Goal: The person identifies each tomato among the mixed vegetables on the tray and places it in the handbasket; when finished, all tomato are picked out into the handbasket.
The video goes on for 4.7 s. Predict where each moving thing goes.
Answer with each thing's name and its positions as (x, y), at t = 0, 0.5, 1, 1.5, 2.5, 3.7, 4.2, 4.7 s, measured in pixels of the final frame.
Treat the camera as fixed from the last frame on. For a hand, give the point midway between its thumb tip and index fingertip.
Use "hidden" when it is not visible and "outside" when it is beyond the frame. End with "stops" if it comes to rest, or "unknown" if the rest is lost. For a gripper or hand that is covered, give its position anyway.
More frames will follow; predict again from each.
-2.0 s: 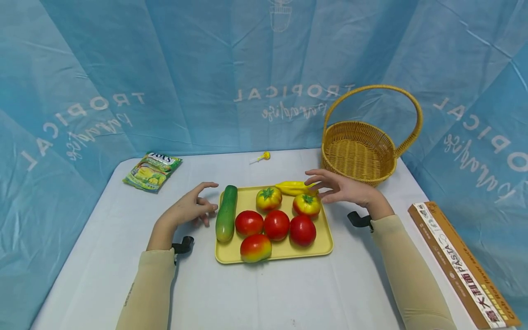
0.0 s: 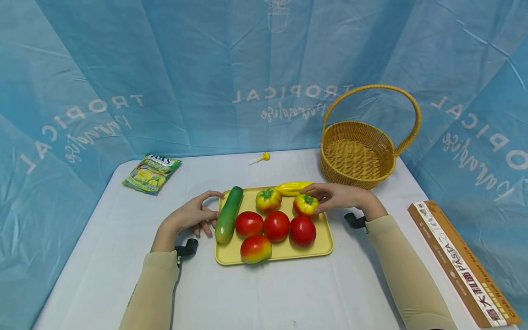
yellow-red tomato with green stem: (306, 205) (307, 206) (309, 198) (315, 179) (346, 157) (338, 165) stops
right hand: (301, 202) (301, 203) (304, 195) (312, 177) (340, 154) (338, 156) (331, 151) (298, 160)

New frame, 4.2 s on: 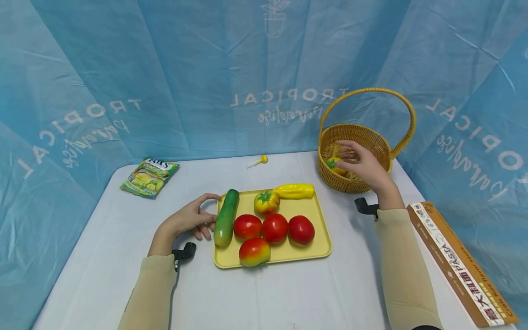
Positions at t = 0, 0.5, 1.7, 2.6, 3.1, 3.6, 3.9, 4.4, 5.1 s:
yellow-red tomato with green stem: (266, 204) (266, 204) (267, 203) (266, 204) (265, 205) (266, 205) (266, 204) (269, 197) (301, 169)
right hand: (328, 153) (295, 162) (263, 194) (261, 199) (262, 201) (262, 201) (263, 200) (266, 194) (299, 166)

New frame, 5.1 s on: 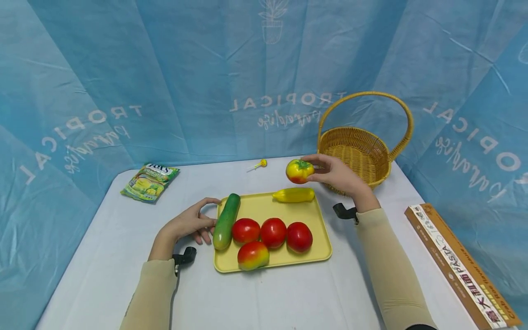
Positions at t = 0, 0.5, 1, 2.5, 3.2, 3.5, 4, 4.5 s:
yellow-red tomato with green stem: (299, 171) (323, 159) (331, 157) (343, 145) (343, 154) stops
right hand: (298, 169) (320, 158) (328, 155) (335, 147) (312, 161) (300, 173) (280, 194) (272, 210)

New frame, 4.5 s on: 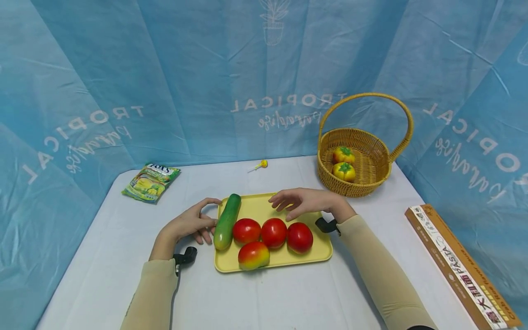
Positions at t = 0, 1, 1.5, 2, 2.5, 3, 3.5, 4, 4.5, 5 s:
red tomato: (274, 233) (274, 233) (273, 233) (274, 233) (273, 232) (276, 217) (286, 194) (309, 170) (322, 158) (333, 155)
right hand: (273, 210) (267, 224) (267, 225) (267, 226) (267, 225) (270, 212) (283, 190) (307, 165) (321, 153) (331, 151)

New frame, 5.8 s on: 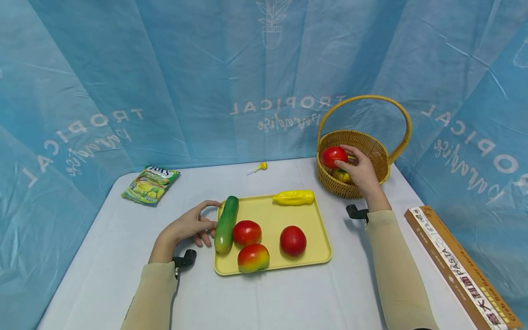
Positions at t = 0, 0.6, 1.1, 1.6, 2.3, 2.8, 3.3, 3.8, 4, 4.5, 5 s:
right hand: (331, 153) (332, 153) (335, 152) (322, 151) (288, 191) (284, 226) (285, 233) stops

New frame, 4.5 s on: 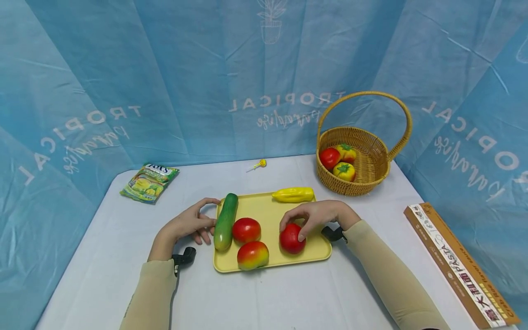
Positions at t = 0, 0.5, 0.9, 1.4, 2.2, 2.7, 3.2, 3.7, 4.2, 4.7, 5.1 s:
red tomato: (292, 238) (292, 235) (291, 225) (293, 209) (320, 167) (334, 158) (347, 155) (351, 155) (351, 154) (361, 176) (361, 176)
right hand: (283, 235) (284, 231) (284, 221) (287, 204) (315, 163) (330, 151) (341, 148) (345, 148) (348, 148) (349, 146) (342, 143)

